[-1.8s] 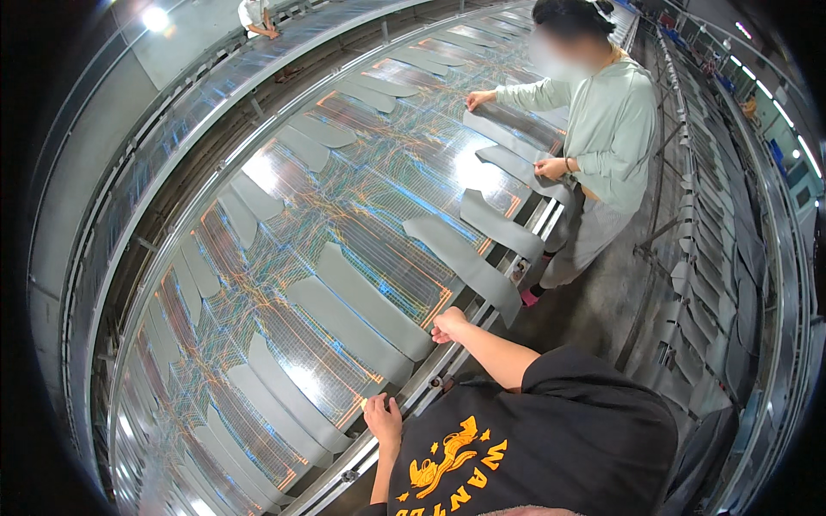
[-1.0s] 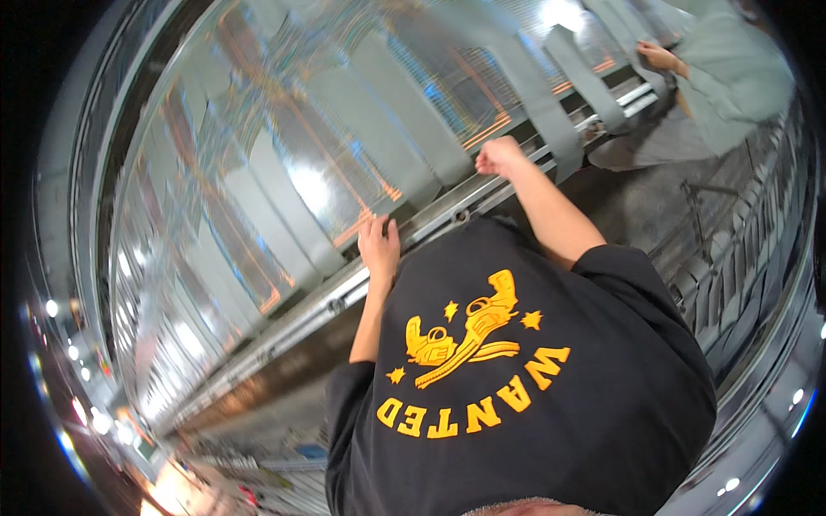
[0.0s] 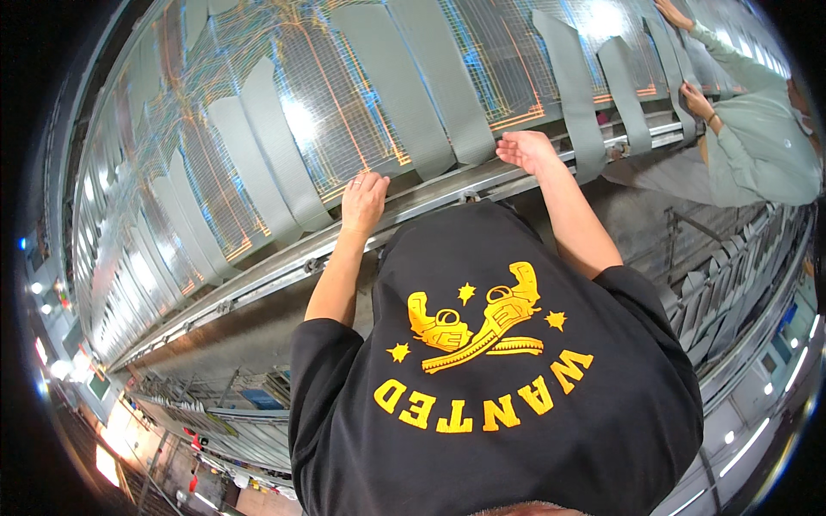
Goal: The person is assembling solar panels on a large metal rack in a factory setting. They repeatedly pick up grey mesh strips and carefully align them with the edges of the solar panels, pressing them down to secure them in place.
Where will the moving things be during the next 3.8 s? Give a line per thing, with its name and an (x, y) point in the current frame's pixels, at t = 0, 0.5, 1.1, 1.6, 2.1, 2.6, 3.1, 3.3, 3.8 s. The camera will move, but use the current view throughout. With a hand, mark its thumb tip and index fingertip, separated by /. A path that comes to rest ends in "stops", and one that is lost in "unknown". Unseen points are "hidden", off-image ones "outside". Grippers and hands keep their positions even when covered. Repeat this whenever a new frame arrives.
left hand: (388, 182)/(385, 182) (393, 185)/(389, 181) (402, 174)/(397, 173) (402, 173)/(395, 177) (412, 182)/(407, 184) (419, 185)/(414, 184) stops
right hand: (504, 133)/(502, 138) (508, 131)/(505, 139) (508, 125)/(506, 137) (516, 130)/(517, 134) (444, 186)/(445, 164) (447, 187)/(448, 165) (463, 180)/(460, 156) (463, 183)/(459, 159) (450, 191)/(448, 164)

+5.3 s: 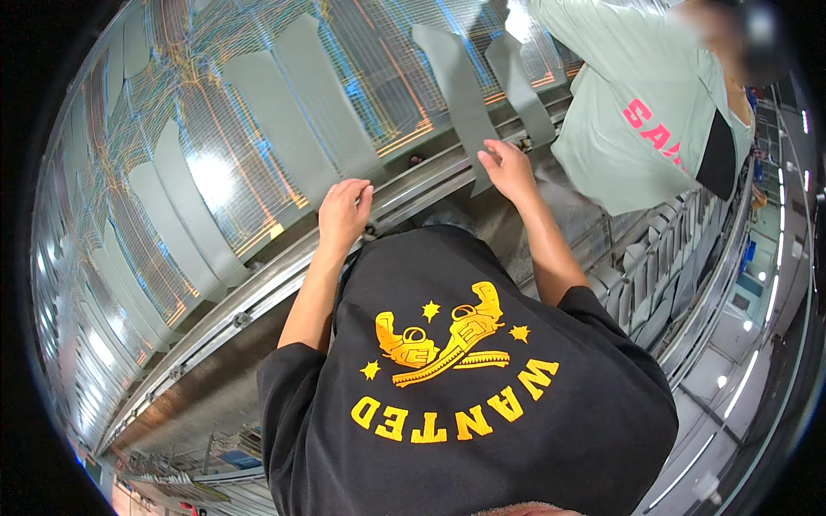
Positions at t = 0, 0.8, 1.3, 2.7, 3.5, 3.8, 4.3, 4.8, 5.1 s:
long grey mesh strip: (465, 101) (452, 80) (459, 86) hidden hidden hidden hidden hidden hidden
left hand: (369, 189)/(366, 186) (409, 192)/(400, 189) (365, 238)/(360, 232) (274, 432)/(276, 424) (193, 467)/(193, 463) (193, 466)/(194, 462) (159, 470)/(160, 467) (145, 462)/(147, 459) (148, 467)/(150, 464)
right hand: (481, 154)/(487, 141) (469, 98)/(467, 93) (505, 111)/(506, 100) (219, 441)/(218, 437) (178, 407)/(179, 401) (161, 452)/(161, 447) (139, 414)/(140, 414) (133, 423)/(132, 420) (123, 442)/(124, 441)

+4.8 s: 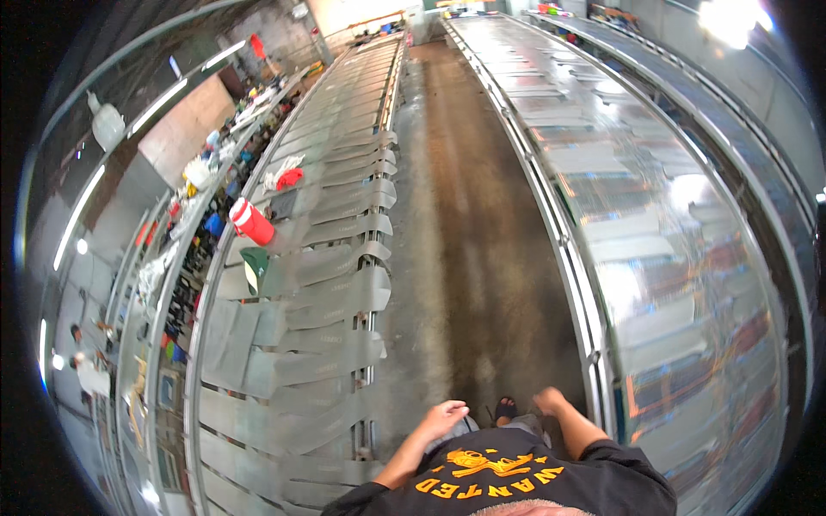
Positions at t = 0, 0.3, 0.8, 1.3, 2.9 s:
left hand: (472, 404)/(470, 398) (436, 322)/(437, 326) (444, 174)/(443, 179) (428, 144)/(428, 150) (413, 78)/(413, 81)
right hand: (541, 396)/(547, 399) (521, 258)/(520, 263) (529, 276)/(531, 285) (471, 117)/(475, 121) (476, 62)/(480, 69)

